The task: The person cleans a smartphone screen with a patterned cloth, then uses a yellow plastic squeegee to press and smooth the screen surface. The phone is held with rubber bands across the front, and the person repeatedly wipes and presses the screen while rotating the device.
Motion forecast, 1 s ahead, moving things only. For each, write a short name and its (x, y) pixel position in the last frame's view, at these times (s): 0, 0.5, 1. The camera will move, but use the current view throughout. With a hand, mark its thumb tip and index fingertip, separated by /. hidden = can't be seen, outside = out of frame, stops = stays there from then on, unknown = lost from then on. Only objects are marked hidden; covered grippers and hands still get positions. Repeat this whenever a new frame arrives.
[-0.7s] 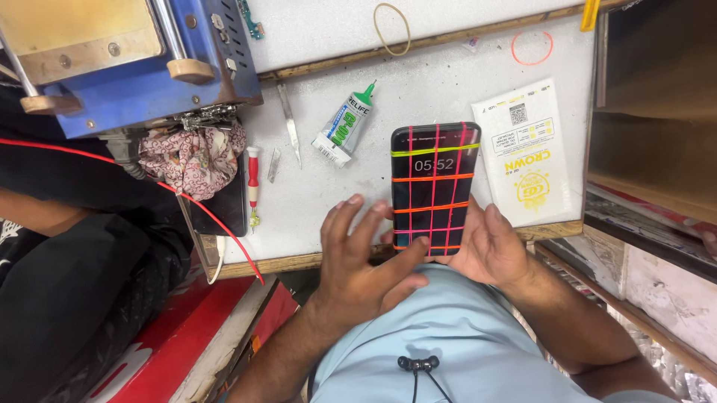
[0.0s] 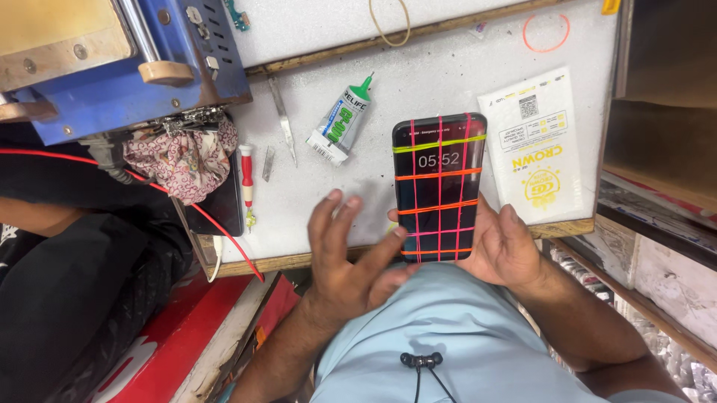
black smartphone wrapped in rubber bands: (438, 187) (437, 193) (456, 195)
left hand: (413, 280)/(402, 232) (389, 238)/(367, 181) (436, 258)/(403, 195)
right hand: (515, 204)/(432, 177) (502, 203)/(421, 186) (494, 200)/(432, 191)

